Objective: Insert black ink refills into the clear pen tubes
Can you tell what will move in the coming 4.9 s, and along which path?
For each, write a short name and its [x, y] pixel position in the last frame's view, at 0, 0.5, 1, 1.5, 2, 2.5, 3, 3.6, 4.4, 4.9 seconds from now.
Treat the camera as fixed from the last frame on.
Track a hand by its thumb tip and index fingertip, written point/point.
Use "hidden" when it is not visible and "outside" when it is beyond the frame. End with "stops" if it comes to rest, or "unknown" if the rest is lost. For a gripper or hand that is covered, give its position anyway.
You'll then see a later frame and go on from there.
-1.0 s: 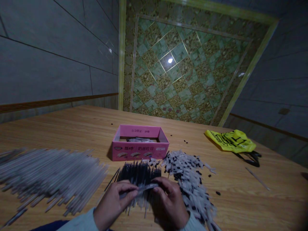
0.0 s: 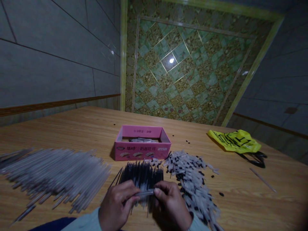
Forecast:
clear pen tube: [144, 193] [157, 142] [147, 141] hidden hidden hidden hidden hidden hidden hidden
clear pen tube: hidden hidden [113, 174] [124, 169] [126, 175] [122, 170] [121, 169] [123, 172] [127, 173] [128, 175]
black ink refill: hidden hidden hidden hidden hidden [154, 183] [147, 188] [145, 187] hidden hidden
left hand: [138, 195]/[143, 198] [106, 173]/[104, 170] [109, 176]/[109, 179] [127, 171]/[127, 170] [130, 173]/[126, 170] [119, 173]/[119, 169] [117, 172]/[118, 168] [124, 171]/[123, 170] [125, 175]/[125, 171] [130, 176]/[127, 173]
right hand: [152, 188]/[154, 198] [169, 145]/[167, 141] [158, 142]/[156, 139] [154, 197]/[157, 198] [145, 203]/[144, 201] [160, 188]/[161, 192] [159, 195]/[158, 199] [157, 195]/[157, 200] [183, 179]/[181, 182] [161, 181]/[161, 181]

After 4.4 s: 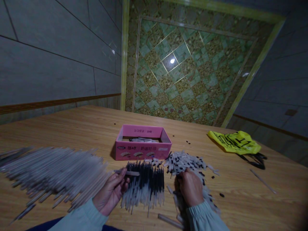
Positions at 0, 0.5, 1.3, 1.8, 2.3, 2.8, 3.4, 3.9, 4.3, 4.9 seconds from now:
clear pen tube: [128, 173] [129, 175] [132, 179] [132, 179] [133, 180] [132, 181] [133, 181] [133, 182] [128, 178] [141, 183]
small black end plug: hidden hidden [150, 185] [149, 187] [149, 188] [149, 189] [151, 189] [150, 192] [132, 200] hidden
left hand: [126, 175]/[126, 171] [131, 176]/[128, 173] [134, 176]/[129, 176] [135, 176]/[129, 176] [136, 176]/[130, 176] [138, 180]/[131, 180] [138, 179]/[132, 179] [137, 179]/[132, 178] [131, 173]/[134, 169] [138, 183]/[140, 183]
right hand: [184, 179]/[182, 182] [162, 181]/[162, 181] [152, 187]/[152, 183] [149, 191]/[151, 188] [149, 192]/[150, 190] [149, 188]/[151, 192] [152, 186]/[150, 201] [151, 187]/[150, 203] [173, 184]/[172, 184] [161, 179]/[159, 177]

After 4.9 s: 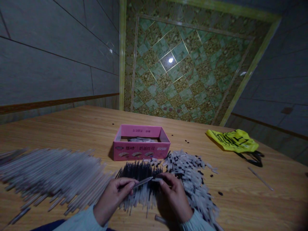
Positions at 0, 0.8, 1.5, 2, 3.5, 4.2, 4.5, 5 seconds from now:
translucent pen cap: [157, 180] [154, 185] [152, 187] [151, 188] hidden hidden hidden hidden
clear pen tube: hidden hidden hidden hidden [117, 173] [118, 171] [116, 169] [111, 170]
left hand: [136, 183]/[138, 184] [139, 190]/[139, 190] [137, 191]/[139, 195] [137, 191]/[140, 194] [115, 177]/[117, 179] [123, 173]/[122, 171] [120, 171]/[120, 168] [107, 167]/[108, 164]
right hand: [159, 179]/[157, 177] [156, 186]/[153, 184] [156, 185]/[153, 189] [155, 183]/[158, 195] [151, 202]/[155, 199] [158, 199]/[156, 205] [159, 193]/[159, 203] [143, 219]/[148, 225]

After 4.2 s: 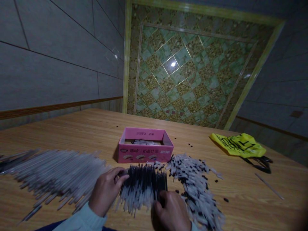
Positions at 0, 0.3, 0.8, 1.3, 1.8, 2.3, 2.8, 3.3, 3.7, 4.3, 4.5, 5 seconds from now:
clear pen tube: [123, 173] [121, 171] [116, 172] [119, 175] [134, 182] [130, 177] [132, 180] [133, 182] [134, 183] stops
left hand: [128, 175]/[126, 174] [125, 173]/[125, 170] [112, 168]/[113, 165] [118, 168]/[118, 166] [134, 181]/[135, 179] [129, 178]/[131, 174] [136, 178]/[134, 178] [139, 180]/[135, 180] [141, 181]/[136, 180] [144, 185]/[137, 182] stops
right hand: [162, 203]/[160, 209] [163, 197]/[163, 207] [148, 222]/[152, 228] [153, 221]/[151, 220] [162, 188]/[163, 198] [182, 191]/[178, 191] [151, 196]/[153, 192] [149, 198]/[152, 195] [150, 199]/[153, 195] [152, 190]/[151, 197] [153, 190]/[150, 198] [152, 192]/[151, 203]

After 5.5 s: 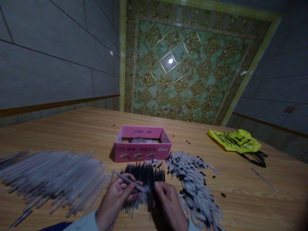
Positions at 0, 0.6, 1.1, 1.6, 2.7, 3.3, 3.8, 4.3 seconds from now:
clear pen tube: [132, 183] [132, 183] [131, 179] [144, 188] [143, 192] [143, 189] [153, 141] hidden
translucent pen cap: hidden hidden [165, 175] [157, 182] [152, 190] [150, 189] hidden hidden
left hand: [137, 182]/[132, 179] [136, 180]/[133, 173] [135, 181]/[139, 173] [141, 194]/[148, 186] [138, 198]/[143, 203] [136, 191]/[140, 185] [116, 181]/[107, 187] [111, 183]/[110, 187]
right hand: [155, 182]/[153, 198] [172, 180]/[165, 176] [168, 174]/[165, 171] [161, 178]/[158, 177] [155, 190]/[151, 189] [153, 185]/[152, 192] [165, 142]/[164, 139] [159, 154]/[156, 151]

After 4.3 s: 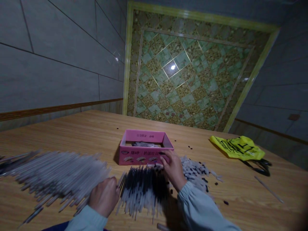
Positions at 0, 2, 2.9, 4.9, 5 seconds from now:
clear pen tube: hidden [137, 154] [139, 178] [140, 191] [137, 190]
left hand: [116, 185]/[114, 189] [134, 166]/[135, 160] [140, 183]/[141, 179] [142, 192]/[141, 189] [139, 191]/[137, 187]
right hand: [162, 158]/[159, 155] outside outside [157, 202]/[152, 185] [163, 194]/[161, 177]

